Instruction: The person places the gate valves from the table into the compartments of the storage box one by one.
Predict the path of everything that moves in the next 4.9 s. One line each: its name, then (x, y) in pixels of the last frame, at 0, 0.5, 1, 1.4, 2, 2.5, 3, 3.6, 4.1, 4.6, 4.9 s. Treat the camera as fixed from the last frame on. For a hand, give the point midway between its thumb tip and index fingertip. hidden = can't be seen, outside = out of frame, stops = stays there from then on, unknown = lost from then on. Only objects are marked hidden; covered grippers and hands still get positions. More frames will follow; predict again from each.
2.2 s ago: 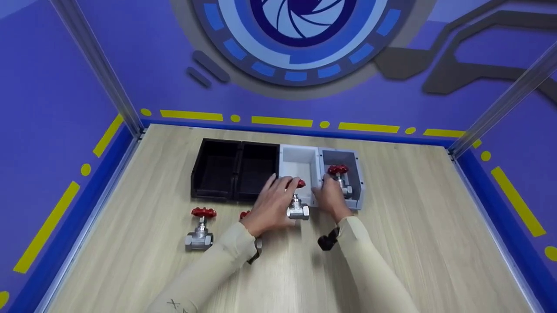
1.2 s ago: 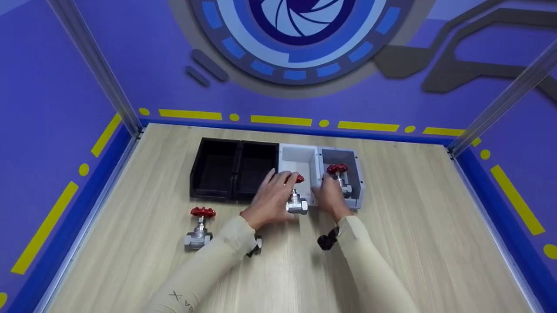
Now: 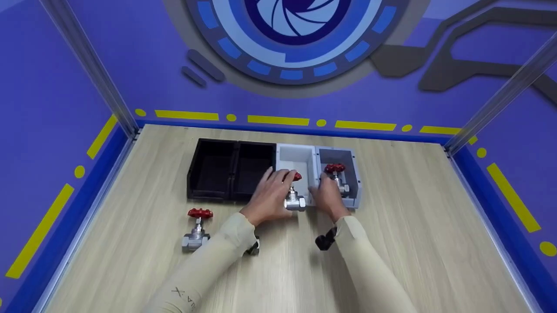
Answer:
metal gate valve with red handwheel: (293, 194) (293, 193) (294, 192) (295, 190) (294, 187) (294, 187) (295, 185) (296, 184) (297, 181) stops
left hand: (297, 194) (297, 193) (296, 192) (297, 190) (297, 187) (296, 186) (296, 184) (298, 183) stops

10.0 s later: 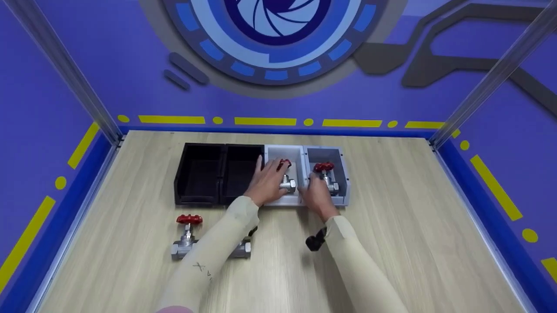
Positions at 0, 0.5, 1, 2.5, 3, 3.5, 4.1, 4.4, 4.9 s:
left hand: (291, 179) (290, 182) (290, 186) (285, 206) (278, 211) (271, 214) (262, 216) (258, 218) (257, 228)
right hand: (306, 185) (306, 184) (306, 184) (306, 184) (305, 177) (304, 169) (285, 172) (275, 174) (269, 178)

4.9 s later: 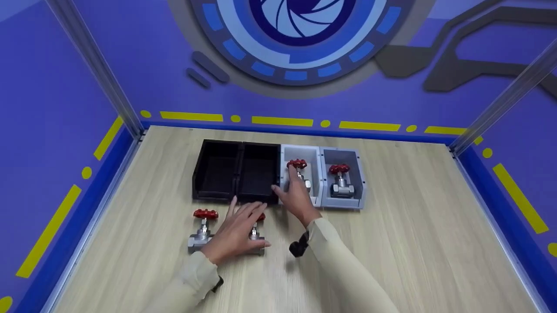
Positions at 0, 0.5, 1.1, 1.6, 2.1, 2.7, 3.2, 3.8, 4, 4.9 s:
metal gate valve with red handwheel: (254, 236) (254, 236) (254, 236) (254, 236) (254, 236) (254, 236) (255, 234) (254, 226) (255, 223) (257, 210)
left hand: (271, 226) (267, 233) (265, 236) (261, 235) (260, 234) (261, 234) (261, 232) (260, 224) (261, 221) (262, 209)

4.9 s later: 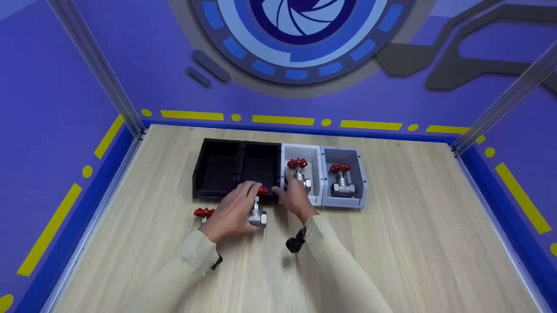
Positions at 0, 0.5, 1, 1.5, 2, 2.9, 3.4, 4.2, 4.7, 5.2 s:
metal gate valve with red handwheel: (257, 210) (257, 204) (258, 200) (259, 196) (260, 191) (260, 185) (260, 181) (259, 177) (257, 173) (257, 173)
left hand: (263, 208) (265, 201) (265, 198) (267, 194) (267, 189) (265, 184) (266, 180) (264, 177) (263, 173) (262, 173)

